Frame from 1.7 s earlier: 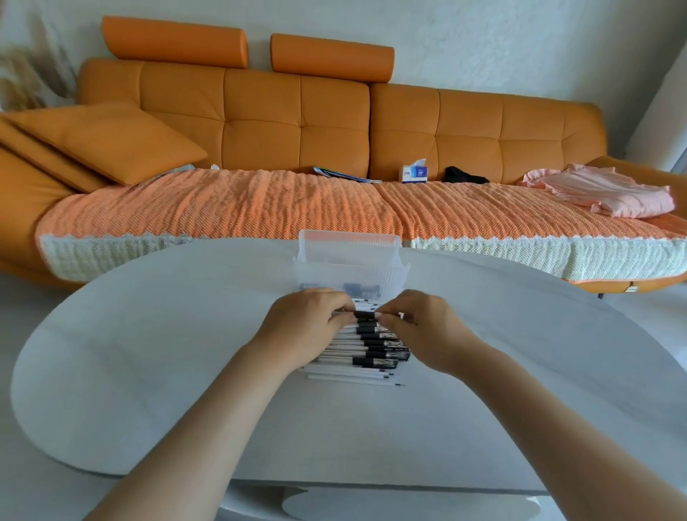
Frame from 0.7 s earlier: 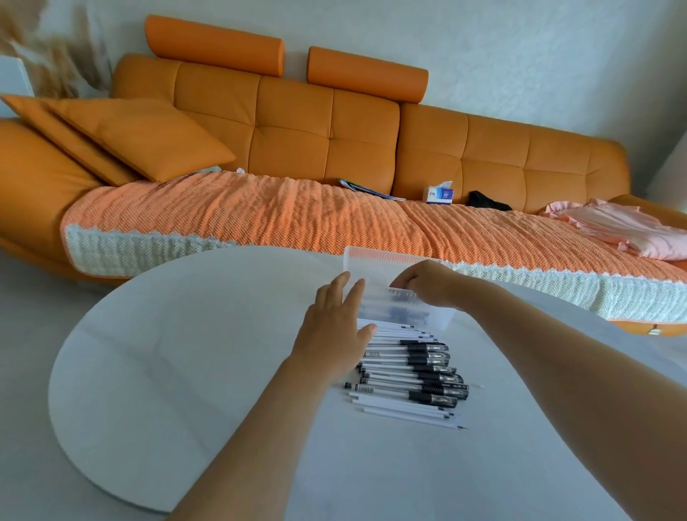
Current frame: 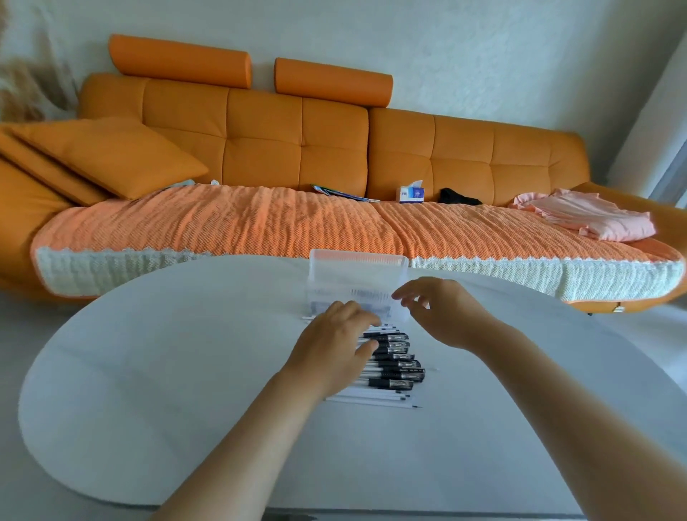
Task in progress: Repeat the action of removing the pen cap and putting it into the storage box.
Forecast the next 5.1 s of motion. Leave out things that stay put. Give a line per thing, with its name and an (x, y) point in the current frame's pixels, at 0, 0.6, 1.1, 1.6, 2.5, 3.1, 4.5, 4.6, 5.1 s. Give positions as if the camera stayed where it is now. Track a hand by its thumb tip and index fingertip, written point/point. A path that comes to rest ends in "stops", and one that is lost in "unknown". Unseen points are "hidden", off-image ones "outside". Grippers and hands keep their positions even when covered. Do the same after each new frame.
clear gel pen with black grip: hidden hidden hidden hidden hidden (375, 343) (386, 341) (391, 343) (393, 348)
white pen refill: hidden hidden (406, 372) (402, 370) (403, 368) (388, 394) hidden hidden hidden
left hand: (376, 338)/(381, 320) (411, 404)/(401, 398) (401, 369)/(399, 369) (399, 367)/(399, 367) (401, 367)/(406, 372) (403, 394)/(407, 396) (382, 344)/(384, 339) (388, 346)/(391, 341) (390, 350)/(392, 344)
right hand: (414, 300)/(393, 300) (441, 364)/(437, 367) (431, 370)/(430, 367) (417, 370)/(417, 368) (414, 372)/(420, 377) (421, 347)/(415, 345) (411, 340)/(397, 334) (405, 343)/(395, 343) (405, 346)/(413, 355)

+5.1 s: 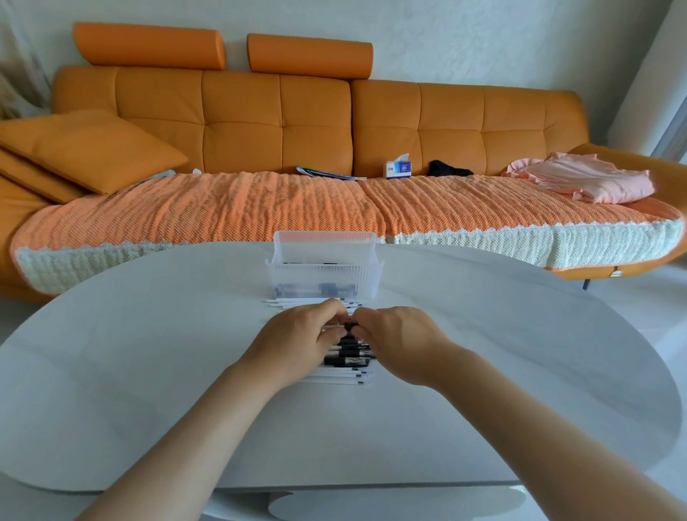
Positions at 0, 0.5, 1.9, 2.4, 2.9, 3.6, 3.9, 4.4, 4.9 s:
clear gel pen with black grip: (346, 325) (339, 318) (344, 323) (338, 322) (334, 322) (263, 312) (313, 328) (315, 356) (316, 373)
clear pen cap with black clip: (371, 320) (378, 319) hidden hidden hidden (400, 351) stops
left hand: (342, 328)/(344, 322) (345, 320)/(343, 311) (341, 318)/(347, 319) (335, 319)/(338, 322) (339, 323)/(338, 320) (270, 312)/(268, 313) (326, 338)/(326, 327) (329, 360)/(333, 358) (331, 383)/(332, 375)
right hand: (356, 323)/(368, 331) (383, 315)/(377, 318) (363, 323)/(362, 320) (355, 321)/(354, 320) (356, 322)/(356, 322) (388, 324)/(389, 332) (364, 324)/(363, 327) (399, 325)/(400, 318) (393, 328)/(387, 321)

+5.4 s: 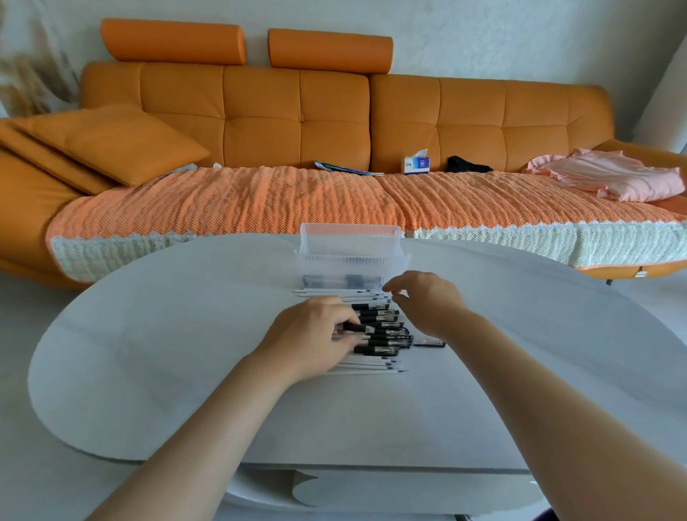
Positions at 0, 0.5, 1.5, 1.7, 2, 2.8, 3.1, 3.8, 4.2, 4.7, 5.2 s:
clear gel pen with black grip: (350, 327) (334, 310) (345, 289) (351, 293) (365, 298) (352, 301) (350, 302) (352, 305) (365, 310) (371, 314) (395, 311)
white pen refill: hidden (365, 299) (376, 294) (392, 297) (391, 303) (405, 297) (405, 298) (393, 303) (386, 311) (392, 314) hidden
left hand: (363, 333)/(360, 324) (343, 309)/(342, 309) (344, 293)/(349, 285) (355, 292)/(355, 293) (373, 301)/(372, 295) (364, 299)/(370, 289) (362, 304)/(368, 293) (367, 302)/(370, 299) (381, 311)/(381, 303) (390, 312)/(387, 309) (408, 313)/(408, 314)
right hand: (395, 287)/(383, 283) (389, 294)/(388, 298) (404, 292)/(401, 291) (405, 302)/(399, 292) (409, 303)/(398, 305) (424, 298)/(415, 298) (420, 299)/(415, 298) (424, 304)/(420, 301) (401, 313)/(394, 312) (400, 314)/(397, 318) (424, 312)/(420, 324)

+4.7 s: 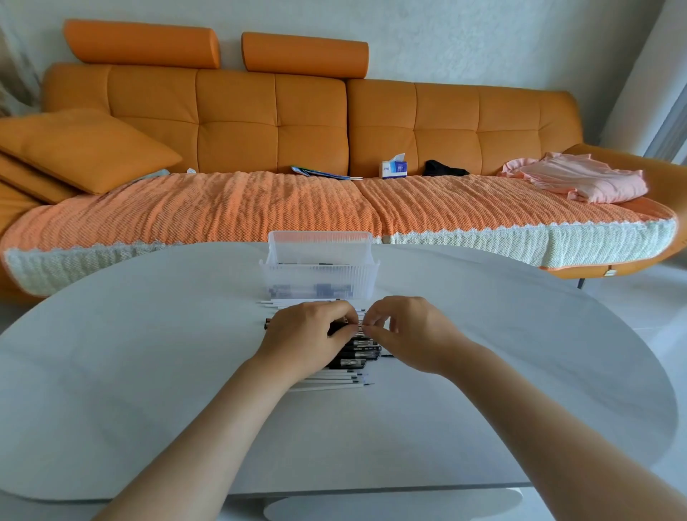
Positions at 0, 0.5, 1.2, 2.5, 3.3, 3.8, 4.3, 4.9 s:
clear gel pen with black grip: (336, 325) (361, 322) (382, 316) (346, 321) (341, 318) (347, 320) (353, 318) (362, 316)
left hand: (355, 323)/(353, 320) (374, 324)/(374, 325) (385, 318)/(383, 323) (361, 317)/(361, 309) (357, 317)/(355, 315) (359, 322)/(357, 317) (364, 320)/(365, 318) (371, 319)/(373, 318)
right hand: (366, 325)/(364, 329) (391, 322)/(387, 335) (400, 321)/(404, 334) (399, 323)/(401, 326) (366, 322)/(370, 315) (368, 324)/(366, 316) (370, 312)/(378, 330) (382, 320)/(385, 316)

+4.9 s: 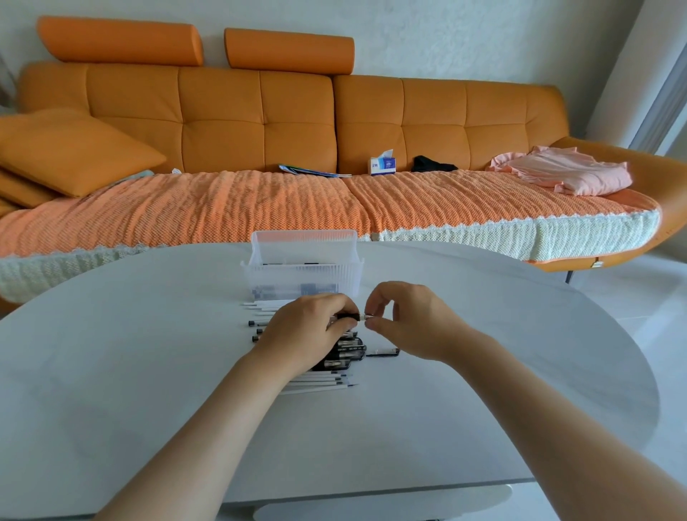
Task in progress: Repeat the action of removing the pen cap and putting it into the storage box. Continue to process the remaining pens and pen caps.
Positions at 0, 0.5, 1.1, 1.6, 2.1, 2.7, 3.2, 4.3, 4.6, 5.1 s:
clear gel pen with black grip: (345, 316) (349, 316) (341, 323) (346, 318) (351, 320) (326, 319) (294, 303) (292, 265) hidden hidden
clear pen cap with black clip: (382, 352) (382, 352) (383, 356) (395, 318) (374, 318) (340, 320) (320, 305) hidden hidden hidden
left hand: (355, 319)/(357, 317) (357, 320)/(359, 317) (348, 323)/(351, 317) (350, 320)/(357, 314) (349, 320)/(355, 322) (329, 320)/(337, 316) (289, 302)/(293, 294) (270, 295)/(257, 254) (290, 296)/(292, 281) (333, 358)/(323, 355)
right hand: (365, 319)/(368, 316) (369, 314)/(369, 321) (385, 352)/(384, 345) (390, 318)/(385, 313) (368, 319)/(363, 313) (347, 316)/(346, 330) (321, 304)/(303, 299) (294, 265)/(301, 270) (347, 270)/(336, 269) (395, 317)/(393, 317)

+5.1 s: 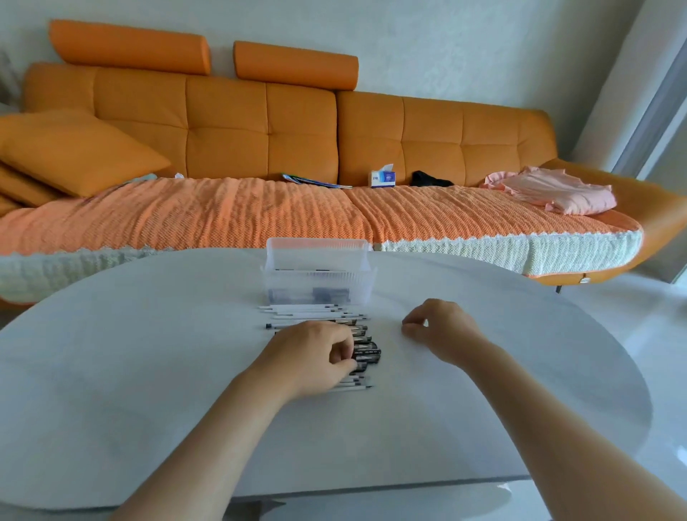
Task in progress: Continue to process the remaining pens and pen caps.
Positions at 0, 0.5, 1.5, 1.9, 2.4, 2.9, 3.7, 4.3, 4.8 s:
white pen refill: hidden hidden (341, 352) (343, 356) (346, 365) (333, 386) hidden hidden hidden
left hand: (354, 360)/(344, 357) (351, 385)/(341, 382) (331, 346)/(327, 348) (334, 352)/(334, 358) (336, 361)/(338, 365) (343, 387)/(339, 387) (347, 361)/(344, 330) (340, 341)/(345, 331) (346, 339)/(352, 337)
right hand: (407, 323)/(404, 323) (402, 320)/(399, 336) (362, 349)/(366, 351) (356, 352)/(360, 361) (358, 364)/(361, 366) (387, 347)/(373, 339) (379, 334)/(372, 337) (363, 335)/(361, 339) (361, 334)/(359, 348)

